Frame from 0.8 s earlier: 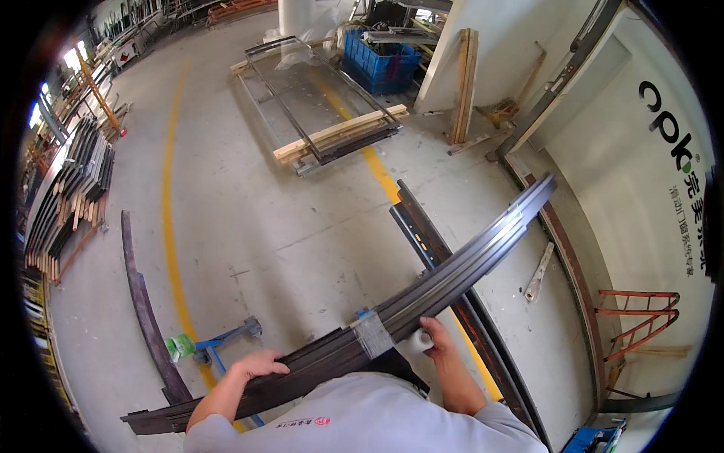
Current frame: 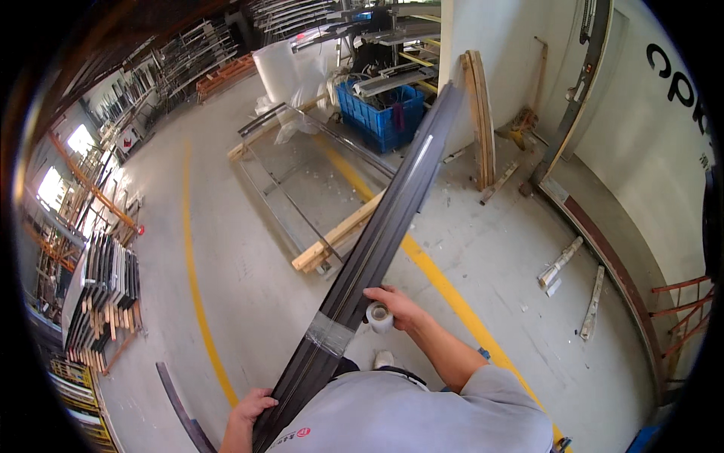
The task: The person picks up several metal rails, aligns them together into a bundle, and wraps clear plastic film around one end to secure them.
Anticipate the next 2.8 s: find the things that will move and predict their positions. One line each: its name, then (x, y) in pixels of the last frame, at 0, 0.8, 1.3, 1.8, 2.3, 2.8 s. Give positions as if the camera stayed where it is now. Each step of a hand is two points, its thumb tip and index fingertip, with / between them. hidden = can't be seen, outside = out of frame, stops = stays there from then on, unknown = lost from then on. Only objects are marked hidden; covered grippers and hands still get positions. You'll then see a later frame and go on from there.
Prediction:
bundle of dark metal rails: (329, 334) (324, 149) (357, 87) (374, 67) (378, 53) (371, 64)
roll of clear plastic film: (380, 317) (360, 130) (387, 74) (401, 57) (408, 49) (406, 52)
left hand: (275, 404)/(282, 397) (274, 210)/(282, 212) (312, 126)/(316, 134) (325, 100)/(322, 104) (334, 74)/(332, 81) (328, 86)/(327, 93)
right hand: (367, 291)/(367, 291) (350, 107)/(351, 122) (380, 56)/(376, 69) (395, 43)/(390, 50) (402, 35)/(397, 43) (400, 41)/(395, 50)

